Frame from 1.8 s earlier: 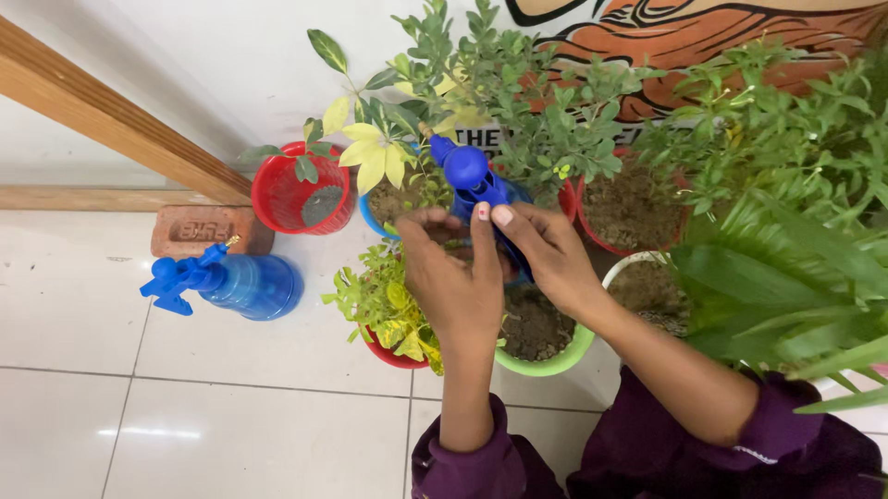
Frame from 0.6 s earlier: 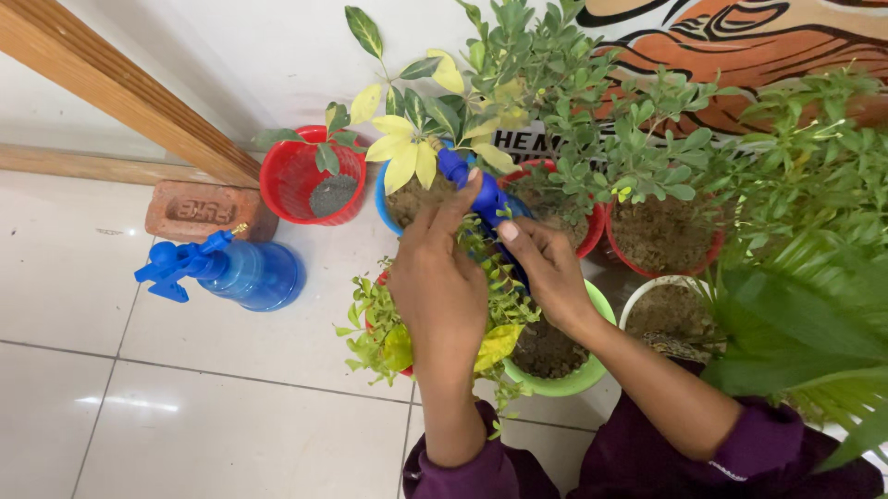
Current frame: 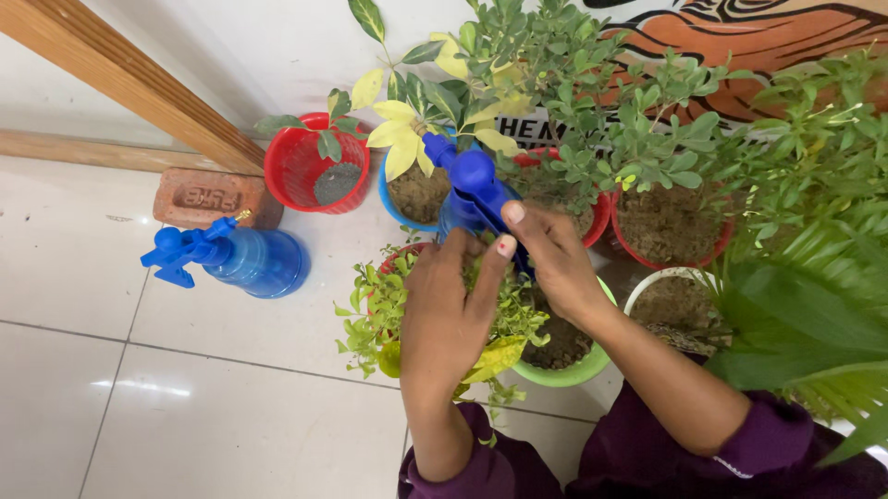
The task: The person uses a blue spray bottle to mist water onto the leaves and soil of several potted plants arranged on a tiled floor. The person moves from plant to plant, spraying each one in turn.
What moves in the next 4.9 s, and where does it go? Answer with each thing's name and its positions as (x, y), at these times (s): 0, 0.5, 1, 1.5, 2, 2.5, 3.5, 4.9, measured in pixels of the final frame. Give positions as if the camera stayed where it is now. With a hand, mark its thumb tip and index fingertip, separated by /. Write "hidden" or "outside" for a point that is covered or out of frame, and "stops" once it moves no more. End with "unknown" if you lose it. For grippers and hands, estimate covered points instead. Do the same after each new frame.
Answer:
blue pump spray bottle with dark blue head: (480, 211) (488, 202) (485, 205) (484, 211) (483, 209) (484, 202) (487, 206) (716, 244)
left hand: (507, 247)/(482, 252) (500, 238)/(485, 228) (499, 249)/(500, 239) (521, 239)/(501, 263) (528, 241)/(503, 260) (533, 239)/(504, 255) (539, 240)/(501, 259) (792, 315)/(714, 283)
right hand: (510, 205)/(507, 238) (516, 206)/(496, 233) (507, 221)/(489, 242) (505, 225)/(492, 252) (501, 221)/(503, 252) (506, 225)/(492, 245) (507, 223)/(498, 244) (734, 275)/(696, 271)

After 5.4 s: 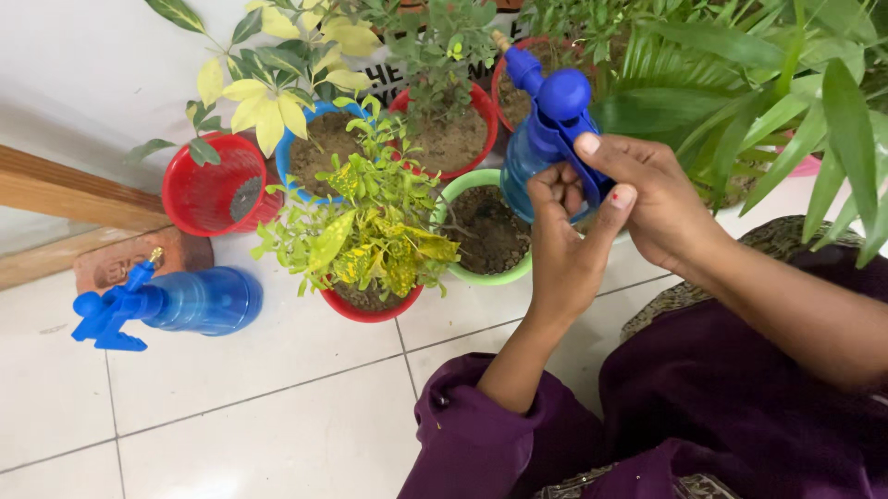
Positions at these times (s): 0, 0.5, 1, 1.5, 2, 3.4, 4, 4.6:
blue pump spray bottle with dark blue head: (552, 144) (580, 214) (591, 239) (599, 248) (618, 259) (770, 306) (695, 326) (571, 372)
left hand: (623, 195)/(579, 166) (629, 223)/(601, 232) (676, 270)/(624, 270) (687, 281)/(634, 284) (678, 278)/(588, 230) (806, 242)/(807, 198) (708, 305)/(679, 251) (579, 347)/(565, 317)
right hand: (587, 139)/(570, 173) (603, 226)/(598, 249) (632, 249)/(612, 264) (642, 257)/(628, 282) (649, 269)/(625, 284) (714, 275)/(694, 307) (687, 293)/(672, 326) (577, 347)/(563, 369)

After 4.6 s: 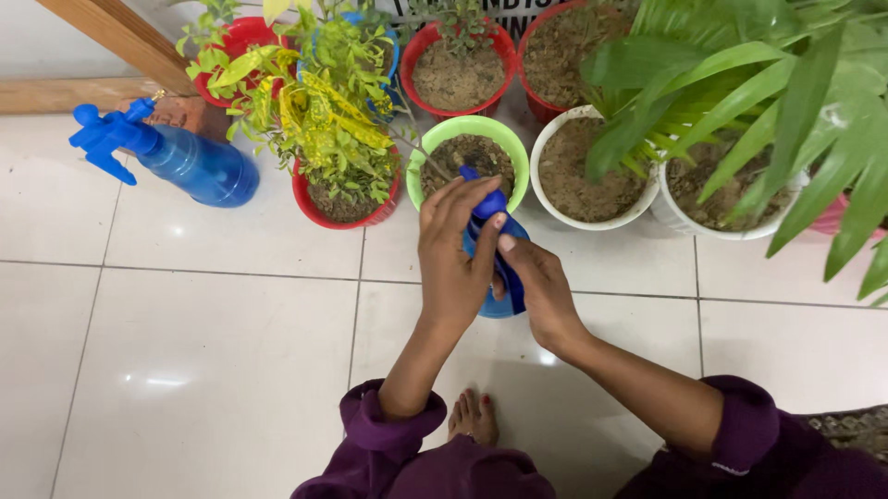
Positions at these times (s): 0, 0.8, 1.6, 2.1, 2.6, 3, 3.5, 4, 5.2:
blue pump spray bottle with dark blue head: (491, 252) (467, 249) (484, 243) (499, 246) (560, 217) (583, 220) (621, 230) (664, 239) (705, 240)
left hand: (501, 219)/(494, 182) (483, 243)/(470, 187) (493, 250)/(474, 191) (510, 245)/(494, 253) (555, 254)/(559, 243) (589, 275)/(599, 253) (621, 277)/(614, 268) (665, 263)/(653, 265) (724, 287)/(698, 279)
right hand: (506, 238)/(491, 266) (493, 241)/(477, 267) (512, 228)/(490, 247) (514, 243)/(500, 268) (576, 227)/(552, 240) (613, 233)/(583, 247) (638, 246)/(605, 258) (675, 248)/(641, 255) (737, 257)/(690, 269)

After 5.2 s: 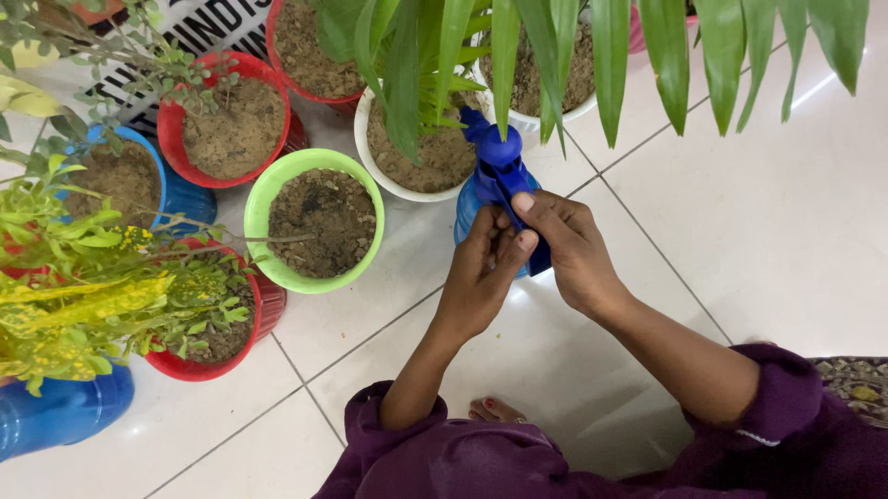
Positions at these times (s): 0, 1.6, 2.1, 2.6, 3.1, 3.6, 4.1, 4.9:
blue pump spray bottle with dark blue head: (497, 197) (847, 110) (824, 130) outside outside outside hidden hidden
left hand: (532, 233)/(519, 230) outside (866, 37)/outside outside outside unknown
right hand: (525, 200)/(507, 227) (810, 84)/(764, 132) (846, 43)/(791, 106) outside outside outside unknown

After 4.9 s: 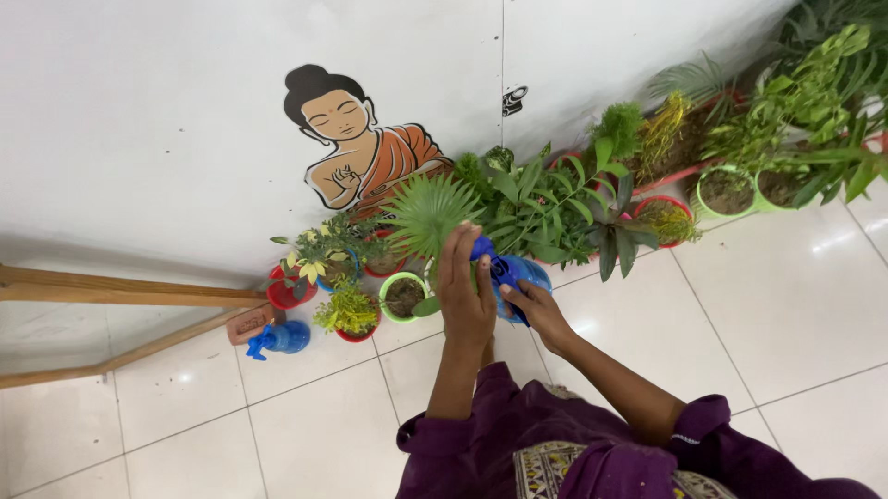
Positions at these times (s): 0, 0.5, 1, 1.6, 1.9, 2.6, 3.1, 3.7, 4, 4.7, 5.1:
blue pump spray bottle with dark blue head: (511, 280) (500, 261) (473, 245) (464, 264) (462, 269) (464, 275) (464, 277) (465, 286) (465, 286) (560, 281) (643, 278)
left hand: (483, 257)/(476, 231) (491, 256)/(476, 255) (490, 256)/(501, 252) (483, 261)/(490, 264) (478, 267)/(487, 262) (470, 275)/(482, 274) (469, 279)/(480, 278) (476, 281)/(485, 300) (468, 288)/(482, 288) (573, 271)/(545, 267) (654, 249)/(658, 224)
right hand: (505, 287)/(507, 304) (502, 264)/(494, 274) (497, 250)/(486, 258) (481, 252)/(473, 270) (476, 260)/(471, 280) (469, 270)/(475, 289) (469, 273)/(468, 289) (476, 273)/(477, 298) (474, 285)/(472, 296) (565, 264)/(557, 287) (642, 262)/(639, 283)

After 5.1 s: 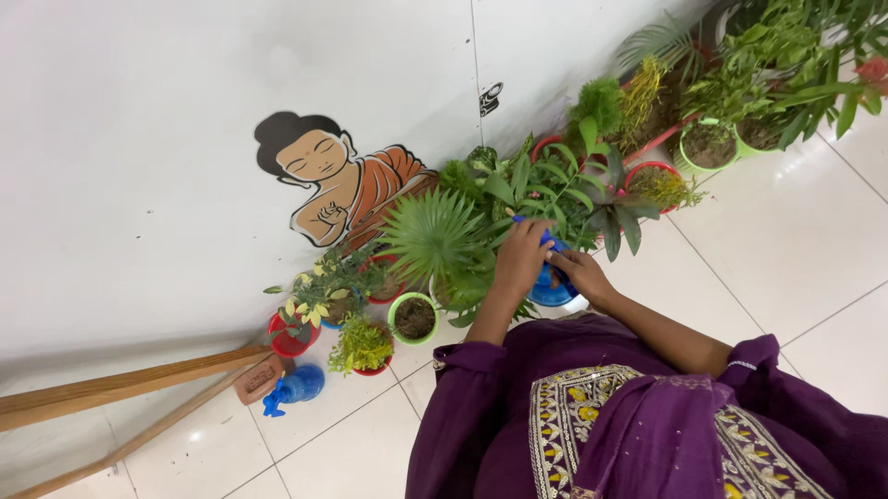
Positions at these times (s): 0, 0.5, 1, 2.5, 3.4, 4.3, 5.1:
blue pump spray bottle with dark blue head: (549, 272) (613, 226) (607, 205) (599, 209) (617, 191) (611, 207) (593, 223)
left hand: (551, 245)/(551, 222) (638, 140)/(642, 118) (614, 195)/(597, 169) (608, 197)/(615, 226) (635, 178)/(632, 191) (616, 198)/(619, 208) (616, 208)/(608, 218)
right hand: (550, 257)/(553, 276) (608, 212)/(603, 232) (596, 210)/(586, 220) (609, 197)/(601, 214) (636, 177)/(630, 201) (617, 199)/(610, 218) (606, 210)/(598, 226)

